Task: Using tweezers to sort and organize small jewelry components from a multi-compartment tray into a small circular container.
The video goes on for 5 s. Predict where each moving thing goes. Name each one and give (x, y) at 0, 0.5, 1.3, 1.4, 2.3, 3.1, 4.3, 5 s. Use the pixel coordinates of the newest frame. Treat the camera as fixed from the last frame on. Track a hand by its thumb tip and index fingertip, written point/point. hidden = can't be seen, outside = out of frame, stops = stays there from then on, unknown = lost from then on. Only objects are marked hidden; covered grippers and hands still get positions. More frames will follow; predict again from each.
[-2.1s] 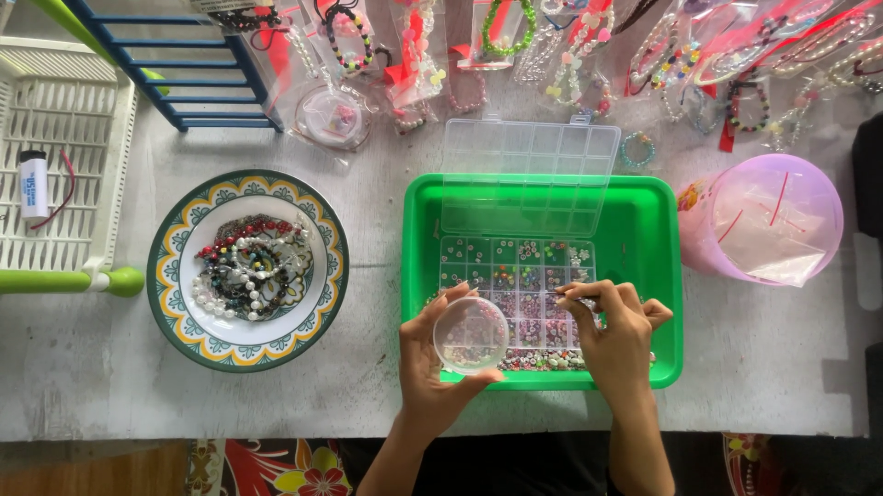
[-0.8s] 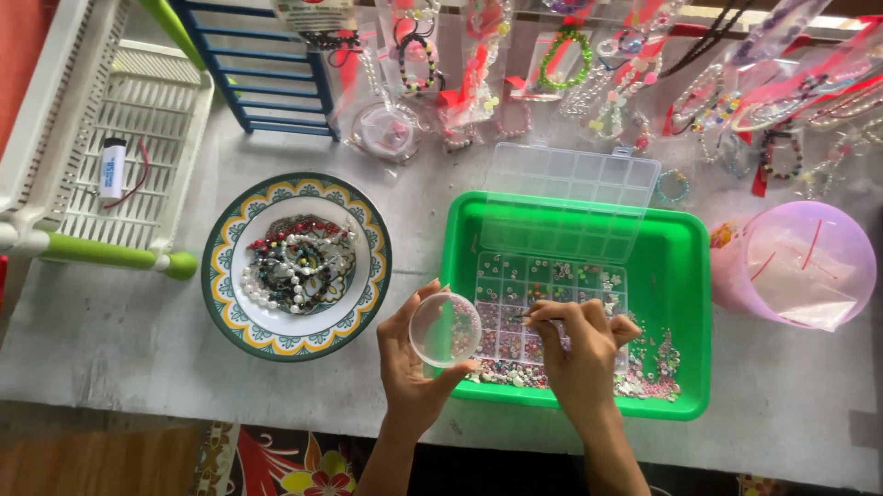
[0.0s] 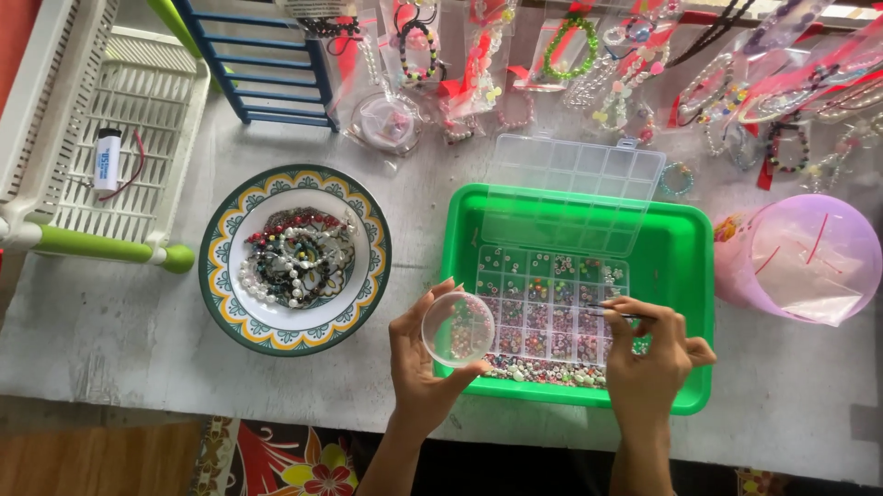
small round clear container: (458, 328) (485, 328) (494, 327) (490, 326) (569, 377) (552, 365) (513, 351) (522, 349)
dark metal tweezers: (615, 314) (630, 320) (606, 323) (604, 323) (640, 382) (630, 380) (594, 369) (626, 346)
left hand: (487, 367)/(429, 302) (513, 368)/(459, 299) (519, 367)/(468, 299) (517, 367)/(463, 299) (591, 438)/(555, 334) (576, 422)/(538, 329) (542, 397)/(498, 319) (547, 398)/(505, 318)
right hand: (614, 308)/(616, 315) (617, 317)/(618, 319) (596, 316)/(595, 323) (592, 317)/(594, 322) (635, 365)/(631, 381) (632, 372)/(628, 384) (586, 354)/(587, 371) (621, 341)/(624, 347)

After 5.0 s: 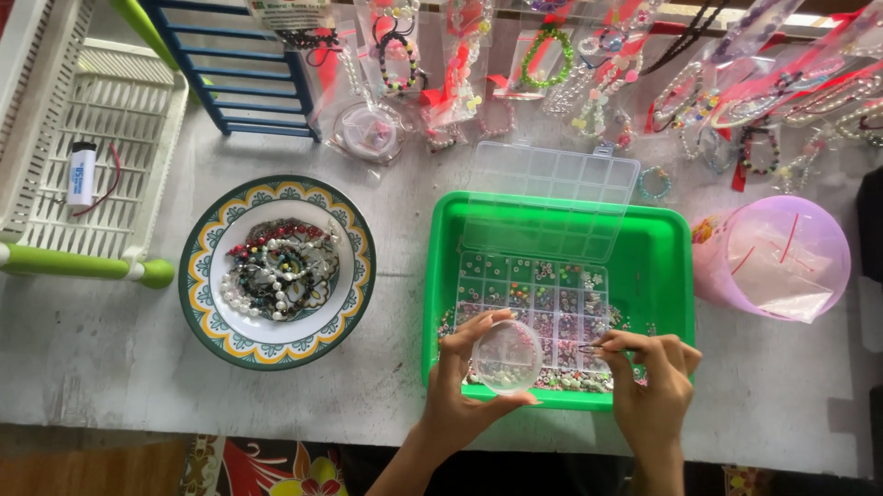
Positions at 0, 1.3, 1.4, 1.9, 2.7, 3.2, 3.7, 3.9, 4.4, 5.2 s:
small round clear container: (506, 355) (506, 354) (506, 354) (506, 354) (524, 368) (509, 358) (529, 367) (530, 370) (519, 364) (516, 364)
dark metal tweezers: (610, 349) (589, 349) (594, 349) (627, 320) (589, 380) (600, 347) (664, 383) (664, 385) (593, 351) (596, 324)
left hand: (532, 404)/(489, 325) (534, 401)/(491, 322) (534, 400)/(490, 321) (531, 400)/(487, 321) (548, 420)/(509, 335) (536, 405)/(492, 328) (553, 418)/(516, 334) (554, 423)/(517, 336) (544, 415)/(503, 331) (542, 413)/(500, 330)
right hand: (605, 344)/(608, 350) (585, 340)/(579, 347) (590, 340)/(584, 349) (621, 318)/(624, 325) (587, 361)/(579, 378) (601, 343)/(602, 352) (650, 366)/(656, 386) (656, 369)/(662, 391) (591, 347)/(584, 356) (589, 320)/(588, 324)

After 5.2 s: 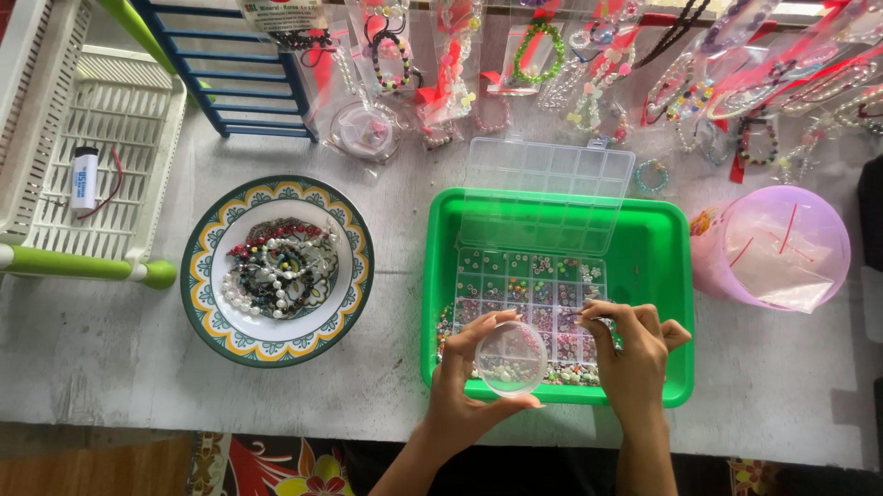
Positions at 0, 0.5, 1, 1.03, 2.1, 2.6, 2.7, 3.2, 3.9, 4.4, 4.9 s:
small round clear container: (510, 358) (524, 364) (530, 367) (530, 366) (513, 357) (517, 359) (520, 361) (521, 362) (519, 355) (514, 355) (550, 385)
dark metal tweezers: (593, 318) (656, 362) (591, 373) (591, 373) (602, 343) (643, 340) (657, 348) (615, 345) (604, 338) (626, 316) (632, 389)
left hand: (537, 406)/(495, 324) (548, 416)/(509, 332) (552, 418)/(515, 334) (553, 418)/(515, 334) (538, 404)/(498, 326) (541, 407)/(500, 326) (544, 408)/(504, 329) (543, 410)/(505, 328) (543, 402)/(503, 322) (540, 401)/(499, 322) (563, 449)/(531, 351)
right hand: (587, 315)/(585, 318) (647, 356)/(689, 363) (581, 361)/(604, 368) (579, 361)/(602, 367) (595, 340)/(609, 342) (634, 335)/(658, 342) (645, 339)/(676, 355) (613, 342)/(630, 345) (599, 333)/(604, 336) (627, 309)/(643, 319) (645, 389)/(687, 397)

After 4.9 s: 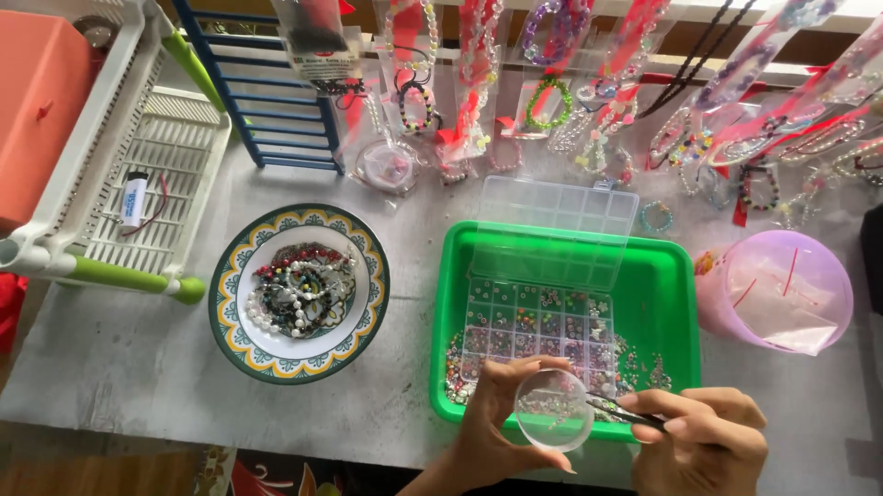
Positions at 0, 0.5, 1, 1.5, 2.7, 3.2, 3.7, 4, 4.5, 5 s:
small round clear container: (553, 409) (548, 404) (548, 401) (451, 349) (435, 348) (461, 360) (480, 367) (504, 372) (557, 378) (587, 398)
dark metal tweezers: (632, 416) (597, 392) (597, 391) (560, 348) (509, 340) (535, 356) (537, 364) (629, 347) (634, 353) (621, 384)
left hand: (565, 474)/(536, 375) (562, 463)/(529, 373) (563, 460)/(530, 372) (477, 389)/(426, 326) (458, 386)/(413, 325) (482, 401)/(443, 329) (501, 411)/(464, 337) (525, 415)/(490, 341) (579, 421)/(544, 346) (605, 447)/(573, 366)
right hand: (645, 416)/(685, 426) (592, 374)/(605, 388) (603, 370)/(608, 388) (550, 347)/(562, 348) (503, 334)/(506, 341) (527, 343)/(536, 355) (525, 354)/(536, 362) (630, 338)/(637, 350) (627, 353)/(636, 357) (624, 372)/(625, 383)

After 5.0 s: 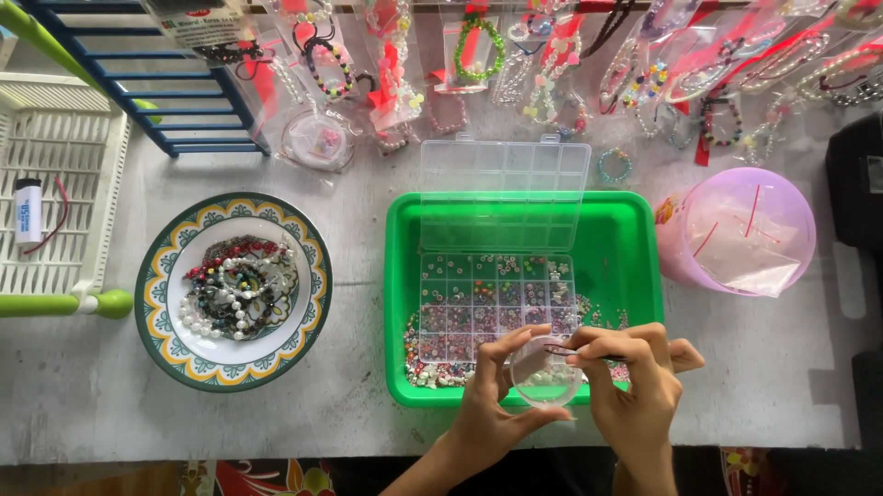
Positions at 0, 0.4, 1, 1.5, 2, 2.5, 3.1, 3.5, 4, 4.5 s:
small round clear container: (545, 372) (543, 371) (519, 358) (530, 363) (513, 328) (515, 316) (513, 319) (488, 310) (488, 309) (465, 299)
dark metal tweezers: (579, 354) (584, 357) (587, 315) (580, 367) (605, 318) (600, 317) (652, 303) (536, 283) (522, 276) (543, 290)
left hand: (566, 421)/(529, 340) (564, 419)/(528, 341) (544, 402)/(504, 326) (552, 411)/(513, 330) (538, 371)/(497, 285) (542, 359)/(507, 279) (543, 370)/(502, 278) (522, 359)/(472, 273) (518, 353)/(472, 278) (495, 345)/(455, 260)
right hand: (582, 341)/(583, 353) (586, 343)/(580, 358) (583, 317)/(583, 320) (577, 356)/(579, 367) (602, 313)/(603, 320) (594, 317)/(595, 322) (642, 301)/(659, 300) (534, 281)/(553, 281) (515, 281)/(520, 272) (528, 290)/(541, 291)

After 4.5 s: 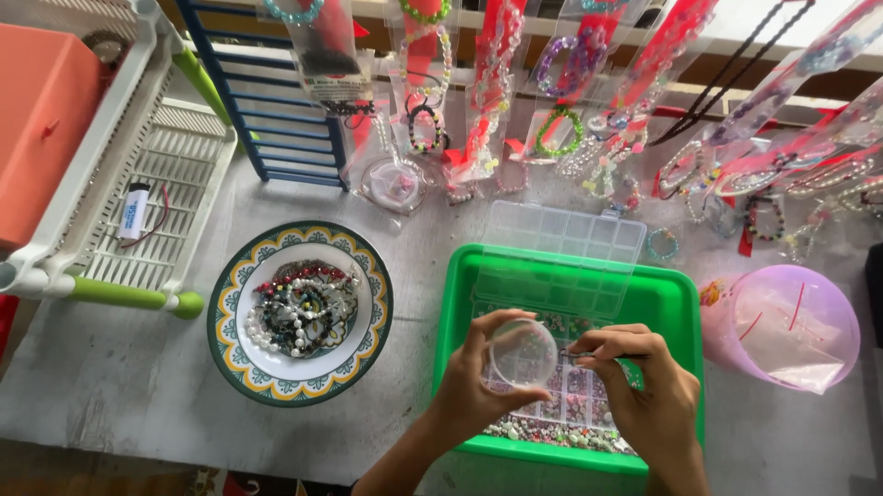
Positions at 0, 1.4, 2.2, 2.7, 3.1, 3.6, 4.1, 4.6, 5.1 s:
small round clear container: (523, 353) (501, 354) (513, 366) (512, 365) (487, 345) (496, 352) stops
dark metal tweezers: (602, 355) (564, 393) (552, 347) (541, 344) (560, 363) (569, 351) (519, 330) (521, 334) (560, 386)
left hand: (547, 401)/(517, 315) (531, 395)/(503, 322) (543, 409)/(517, 333) (539, 405)/(516, 334) (523, 383)/(485, 314) (529, 391)/(495, 322) stops
right hand: (587, 353)/(601, 356) (563, 397)/(565, 396) (544, 352)/(556, 349) (537, 350)/(543, 346) (551, 364)/(560, 361) (551, 346)/(566, 349) (509, 327)/(512, 328) (520, 326)/(517, 334) (552, 388)/(556, 388)

